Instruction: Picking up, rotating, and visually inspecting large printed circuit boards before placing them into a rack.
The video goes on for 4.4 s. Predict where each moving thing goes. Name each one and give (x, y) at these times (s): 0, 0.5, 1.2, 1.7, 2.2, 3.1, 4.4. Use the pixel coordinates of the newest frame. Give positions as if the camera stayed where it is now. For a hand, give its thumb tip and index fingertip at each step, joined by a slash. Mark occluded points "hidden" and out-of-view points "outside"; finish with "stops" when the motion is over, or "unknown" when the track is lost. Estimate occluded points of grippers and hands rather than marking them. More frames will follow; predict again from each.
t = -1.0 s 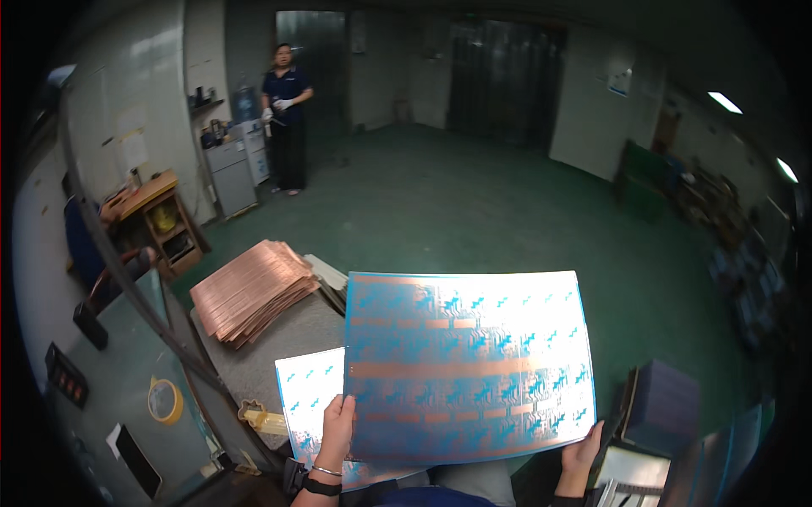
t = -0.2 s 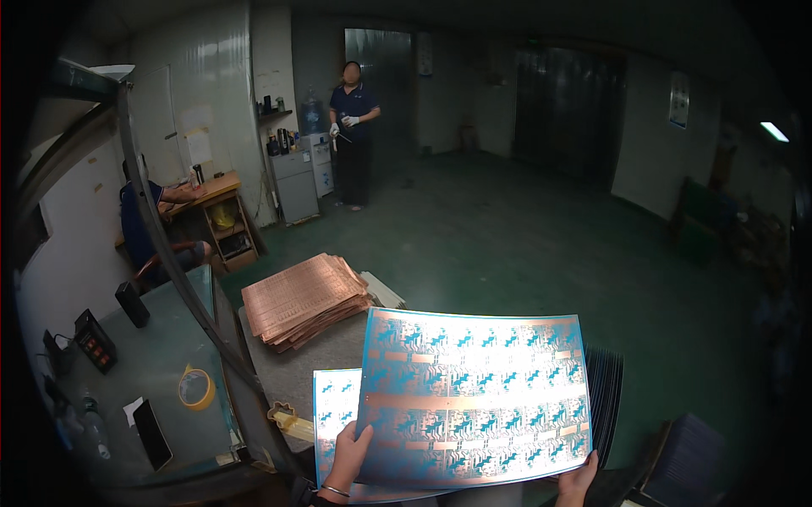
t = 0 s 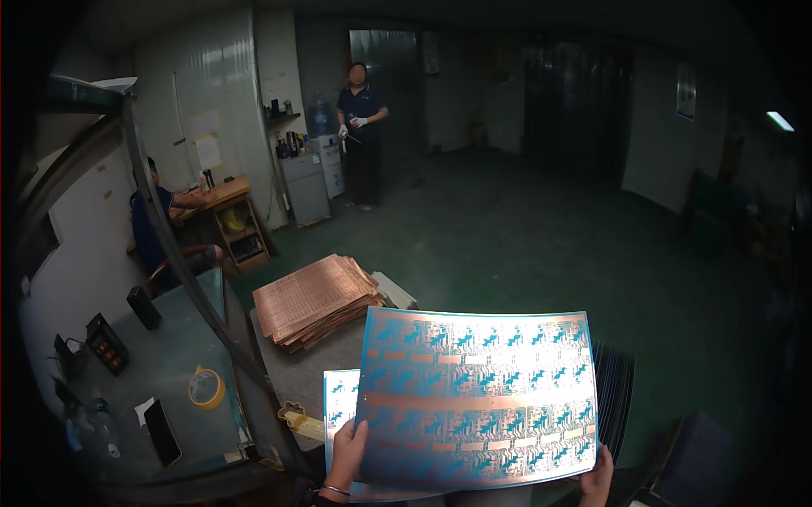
large blue and copper circuit board: (480, 401) (485, 365) (467, 362) (470, 368) (488, 354) (487, 388) (497, 394)
left hand: (365, 425)/(369, 427) (361, 412)/(386, 398) (392, 447)/(394, 435) (387, 446)/(391, 435) (375, 427)/(400, 414) (357, 433)/(358, 420) (353, 431)/(359, 421)
right hand: (608, 445)/(592, 441) (586, 444)/(581, 442) (583, 435)/(576, 426) (576, 455)/(567, 448) (547, 433)/(541, 418) (603, 450)/(606, 430) (593, 445)/(598, 427)

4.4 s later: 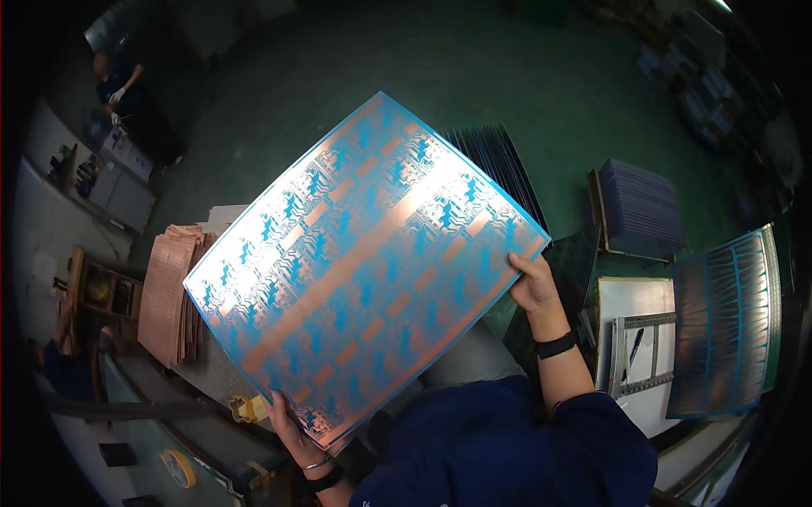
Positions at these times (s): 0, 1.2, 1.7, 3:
large blue and copper circuit board: (359, 257) (368, 251) (468, 99) (443, 190)
large blue and copper circuit board: (254, 385) (254, 385) (339, 321) (305, 330)
left hand: (275, 392)/(273, 375) (307, 366)/(304, 347) (310, 388)/(294, 377) (252, 459)/(271, 462)
right hand: (513, 253)/(506, 227) (508, 257)/(489, 245) (546, 204)/(546, 174) (466, 215)/(467, 194)

